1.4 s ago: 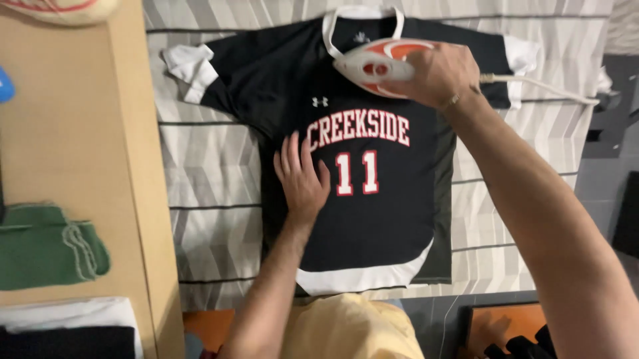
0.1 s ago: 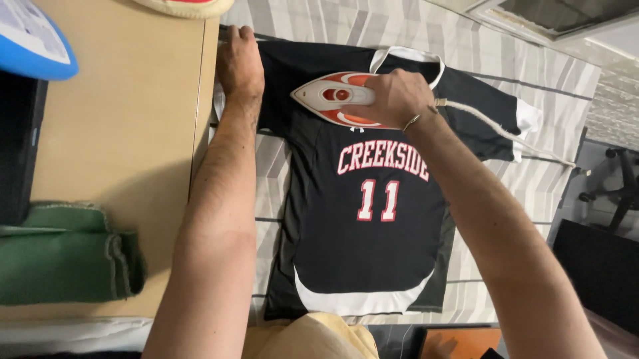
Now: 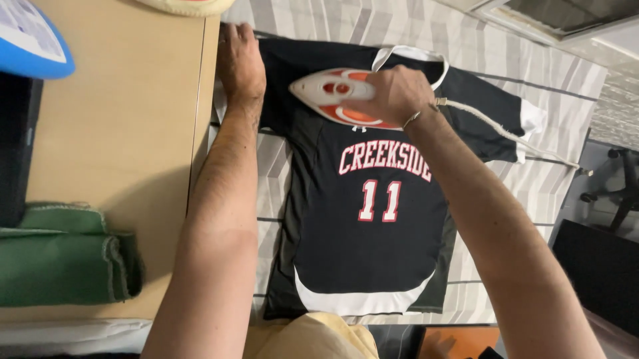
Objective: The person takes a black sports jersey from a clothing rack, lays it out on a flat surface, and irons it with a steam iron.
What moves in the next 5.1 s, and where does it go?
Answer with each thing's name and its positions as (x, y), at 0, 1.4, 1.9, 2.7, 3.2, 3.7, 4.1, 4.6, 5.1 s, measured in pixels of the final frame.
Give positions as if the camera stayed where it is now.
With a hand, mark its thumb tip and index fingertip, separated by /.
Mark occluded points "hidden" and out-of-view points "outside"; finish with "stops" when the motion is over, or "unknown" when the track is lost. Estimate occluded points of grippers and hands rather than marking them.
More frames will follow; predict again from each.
white and orange steam iron: (349, 96) hidden hidden (307, 100) (332, 129) (366, 95) (401, 73) (387, 256) (346, 288)
left hand: (253, 39)/(242, 29) (255, 108)/(228, 77) (251, 114)/(222, 89) (233, 118)/(228, 101) (233, 117)/(229, 100) (234, 121)/(230, 100) (230, 118)/(224, 99) (262, 162)/(246, 144) (287, 214)/(274, 214)

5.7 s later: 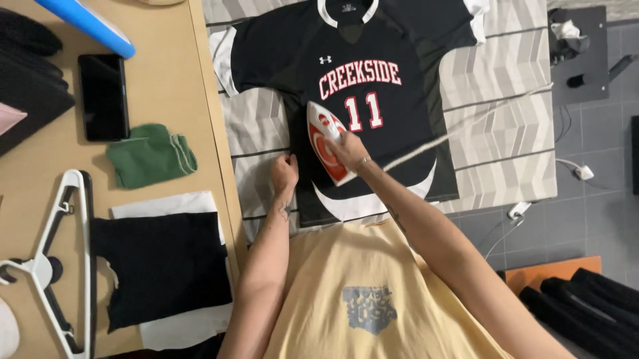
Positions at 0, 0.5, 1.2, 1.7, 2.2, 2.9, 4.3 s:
white and orange steam iron: (330, 143) (326, 144) (326, 153) (329, 192) (354, 190) (387, 185) (431, 157)
left hand: (294, 156)/(294, 161) (293, 157)/(292, 163) (301, 173)/(294, 177) (305, 198)/(292, 196) (301, 217)/(289, 213) (300, 221)/(292, 215) (330, 220)/(334, 197)
right hand: (321, 140)/(336, 149) (321, 142)/(333, 151) (318, 152)/(330, 156) (320, 198)/(332, 187) (346, 207)/(350, 190) (381, 199)/(386, 185) (425, 153)/(429, 161)

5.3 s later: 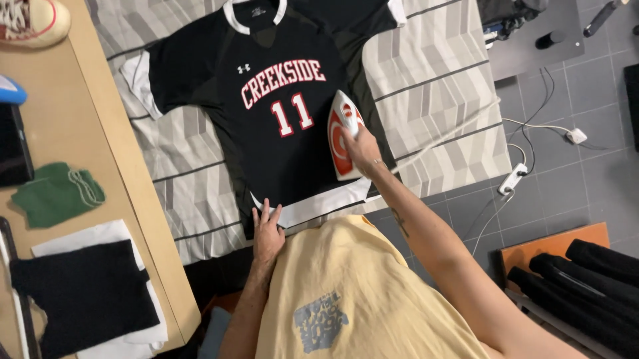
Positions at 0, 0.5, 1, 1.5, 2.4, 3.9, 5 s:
white and orange steam iron: (346, 135) (337, 177) (296, 189) (291, 201) (375, 176) (489, 109) (491, 109)
left hand: (278, 230)/(281, 206) (280, 232)/(281, 209) (278, 241)/(279, 223) (273, 242)/(268, 232) (288, 230)/(280, 215) outside unknown
right hand: (337, 128)/(347, 140) (334, 187)/(336, 162) (295, 203)/(289, 183) (286, 215)/(279, 197) (372, 180)/(384, 159) (471, 119)/(490, 109) (442, 169)/(451, 172)

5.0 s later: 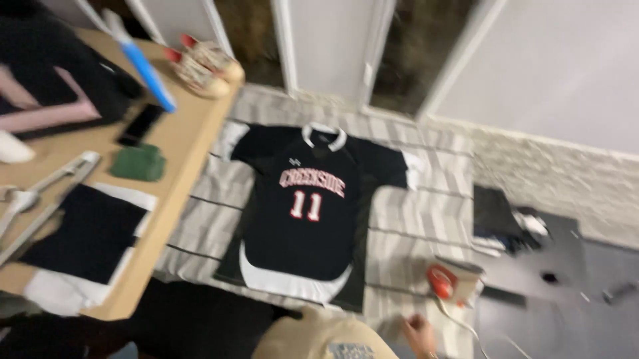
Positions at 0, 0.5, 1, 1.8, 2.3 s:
right hand: (400, 318)/(407, 327) (388, 306)/(391, 306) (367, 297)/(371, 301) (320, 271)/(323, 286) (319, 263)/(323, 276)

